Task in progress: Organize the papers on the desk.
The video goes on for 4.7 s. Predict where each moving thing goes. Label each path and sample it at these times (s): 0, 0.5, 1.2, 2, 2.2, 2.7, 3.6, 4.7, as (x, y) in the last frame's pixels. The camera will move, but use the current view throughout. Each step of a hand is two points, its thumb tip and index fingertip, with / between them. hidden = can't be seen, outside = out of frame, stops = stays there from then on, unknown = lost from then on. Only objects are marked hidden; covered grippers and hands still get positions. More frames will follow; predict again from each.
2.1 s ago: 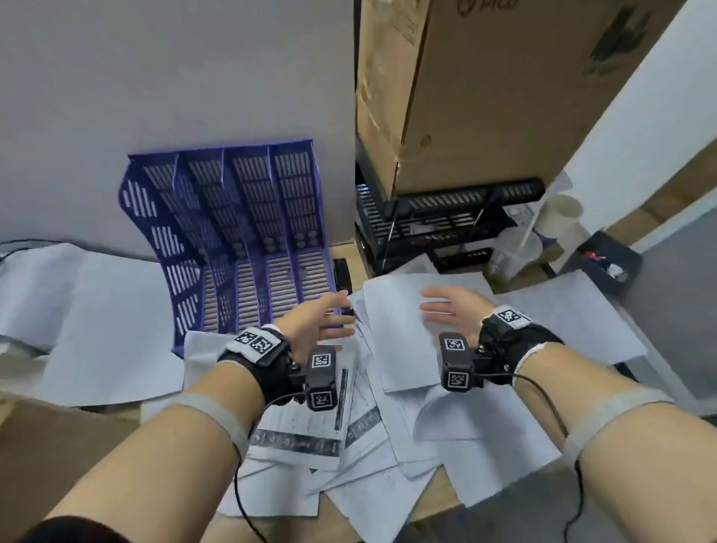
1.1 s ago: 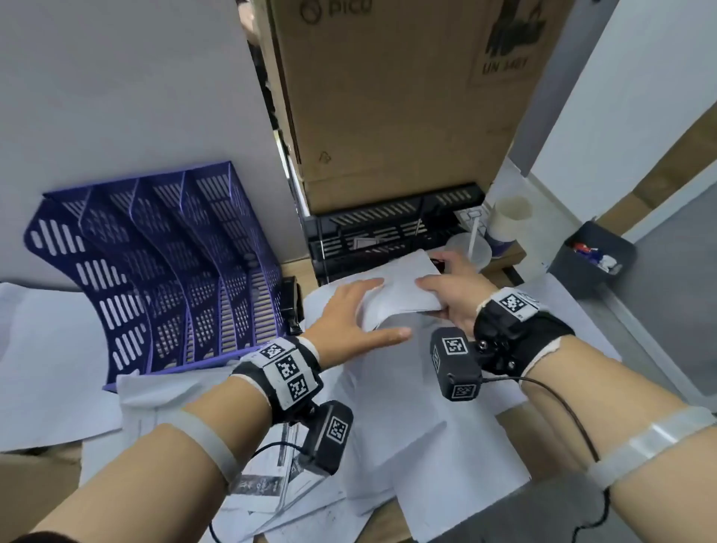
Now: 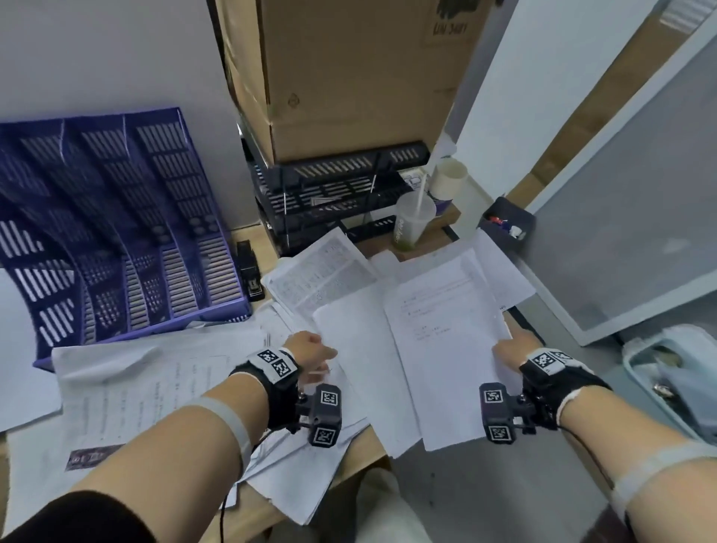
white paper with a few printed lines: (450, 347) (439, 332) (417, 291) hidden hidden hidden hidden hidden
bundle of printed text pages: (364, 358) (372, 355) (345, 338) (362, 301) (375, 318) (346, 300) (349, 318) (485, 282)
left hand: (336, 355)/(325, 346) (351, 350)/(342, 349) (295, 312)/(297, 307) (334, 288)/(307, 282) (335, 327)/(323, 324) (316, 311)/(303, 311) (322, 307)/(321, 300) (434, 290)/(410, 284)
right hand: (502, 351)/(501, 350) (479, 325)/(469, 321) (453, 291)/(442, 291) (399, 297)/(388, 285) (416, 306)/(408, 296) (390, 299)/(391, 281) (385, 318)/(392, 299) (504, 303)/(501, 307)

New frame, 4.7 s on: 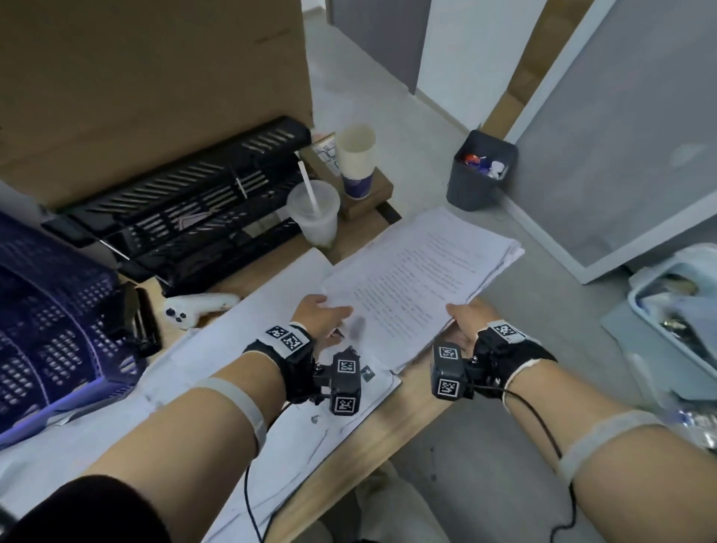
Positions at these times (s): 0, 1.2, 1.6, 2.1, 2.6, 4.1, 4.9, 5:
bundle of printed text pages: (417, 286) (399, 340) (408, 369) (459, 340) (388, 398) (316, 332) (356, 361) (356, 361)
printed pages with black stripe: outside outside outside outside outside outside (221, 432) (211, 424)
white sheet printed on one side: (269, 308) (260, 337) (264, 342) (266, 339) (253, 392) hidden hidden hidden
left hand: (353, 308)/(331, 299) (283, 387)/(272, 357) (297, 425)/(280, 356) (226, 354)/(230, 354) (195, 421)/(210, 413) (272, 355)/(269, 320) (192, 365)/(194, 356) (151, 385)/(156, 376)
right hand: (446, 304)/(445, 308) (419, 362)/(426, 362) (436, 388)/(436, 375) (489, 373)/(486, 364) (410, 407)/(435, 409) (361, 375)/(386, 337) (343, 345)/(343, 332) (280, 396)/(275, 389)

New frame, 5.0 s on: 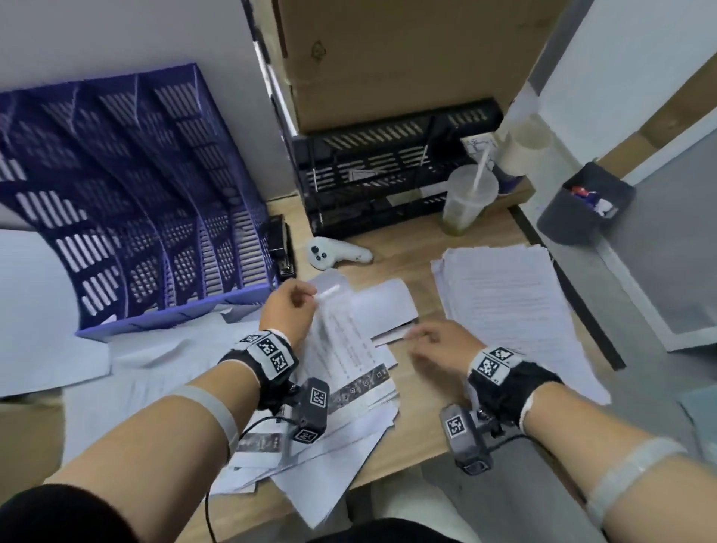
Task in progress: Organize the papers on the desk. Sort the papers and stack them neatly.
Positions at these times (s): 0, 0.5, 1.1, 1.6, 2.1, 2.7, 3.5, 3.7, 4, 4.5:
printed pages with black stripe: (342, 353) (312, 360) (339, 331) (276, 322) (260, 335) (272, 283) (281, 225) (351, 245) (358, 257) (376, 278)
white document with title page: (383, 308) (383, 308) (383, 308) (375, 334) (367, 359) (430, 286) (389, 354) (408, 365) (437, 349) (515, 335)
left hand: (308, 303)/(316, 296) (220, 383)/(211, 340) (256, 354)/(253, 361) (254, 332)/(255, 337) (214, 361)/(221, 353) (247, 287)/(254, 283) (325, 307)/(352, 298) (353, 315)/(372, 302) (387, 326)/(392, 321) (382, 306)/(377, 288)
right hand: (414, 348)/(407, 340) (361, 341)/(357, 330) (447, 336)/(446, 312) (377, 367)/(386, 353) (363, 351)/(369, 355) (467, 251)/(466, 225) (494, 254)/(492, 228) (514, 275)/(517, 251) (485, 373)/(492, 347) (581, 352)/(600, 338)

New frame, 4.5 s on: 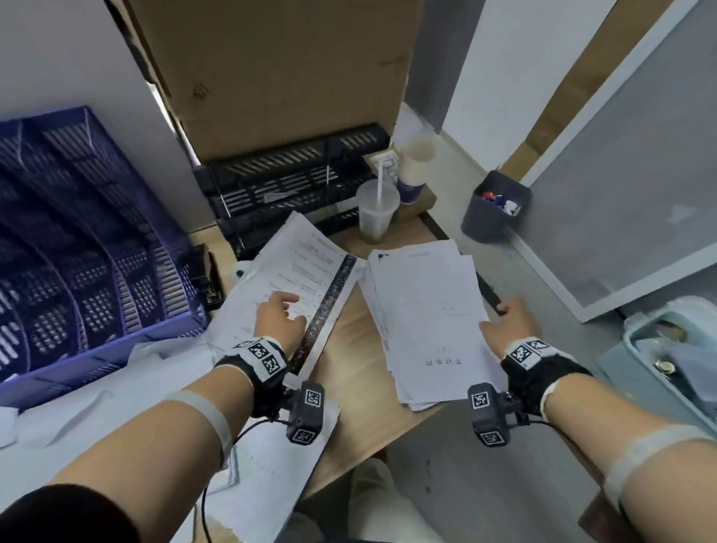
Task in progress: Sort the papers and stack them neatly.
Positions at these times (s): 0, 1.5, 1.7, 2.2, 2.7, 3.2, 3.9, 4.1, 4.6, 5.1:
printed pages with black stripe: (291, 291) (250, 403) (249, 397) (288, 293) (379, 318) (344, 315) (329, 343) (329, 344) (263, 266) (256, 313)
left hand: (303, 317)/(297, 301) (195, 472)/(203, 470) (199, 476)/(206, 469) (230, 394)/(224, 402) (270, 378)/(252, 385) (230, 376)/(221, 388) (270, 365)/(263, 360) (270, 366)/(262, 357) (188, 316)/(186, 291) (175, 366)/(191, 337)
right hand: (480, 327)/(494, 312) (259, 418)/(289, 377) (255, 404)/(257, 383) (306, 319)/(304, 294) (395, 352)/(384, 331) (370, 328)/(363, 313) (368, 333)/(359, 333) (356, 326)/(348, 321) (287, 283)/(291, 254) (260, 323)/(257, 310)

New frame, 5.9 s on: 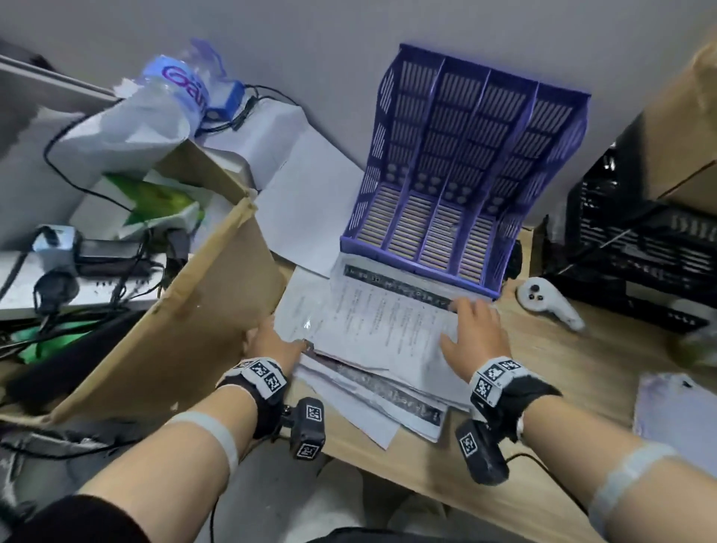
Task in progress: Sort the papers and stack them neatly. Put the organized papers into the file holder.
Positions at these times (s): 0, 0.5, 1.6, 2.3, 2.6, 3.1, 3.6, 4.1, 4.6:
printed pages with black stripe: (387, 330) (386, 346) (547, 349) (682, 491) (697, 429) stops
white text document with blank back: (308, 202) (308, 202) (308, 202) (308, 202) (308, 202) (308, 202) (309, 192) (417, 160) (639, 354)
left hand: (305, 342)/(279, 323) (320, 336)/(312, 320) (552, 333)/(539, 319) (698, 460)/(668, 413) (557, 354)/(552, 343) (332, 259)/(319, 246) (313, 251)/(310, 239) (415, 188)/(463, 161) (603, 290)/(579, 291)
right hand: (443, 336)/(455, 309) (439, 372)/(461, 375) (607, 406)/(619, 381) outside (675, 424)/(668, 405) (422, 277)/(415, 271) (386, 260)/(380, 255) (401, 235)/(420, 190) outside

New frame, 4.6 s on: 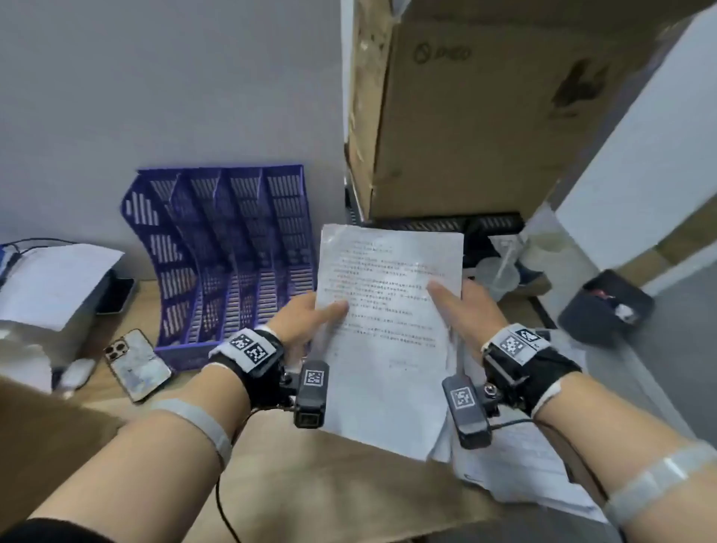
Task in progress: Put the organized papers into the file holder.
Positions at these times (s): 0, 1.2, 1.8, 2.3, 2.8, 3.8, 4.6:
printed pages with black stripe: (521, 459) (452, 341) (370, 225) (313, 318) hidden hidden (275, 399)
white text document with blank back: (387, 336) (499, 408) (387, 328) (320, 388) (315, 425) (305, 443) (375, 418)
left hand: (349, 300)/(346, 305) (474, 393)/(461, 375) (346, 323)/(342, 317) (288, 393)/(278, 358) (286, 411)/(280, 409) (260, 429)/(255, 400) (335, 403)/(314, 386)
right hand: (427, 283)/(420, 284) (525, 423)/(531, 417) (415, 334)/(423, 318) (354, 403)/(361, 384) (344, 407)/(350, 393) (369, 447)/(365, 447) (420, 411)/(418, 404)

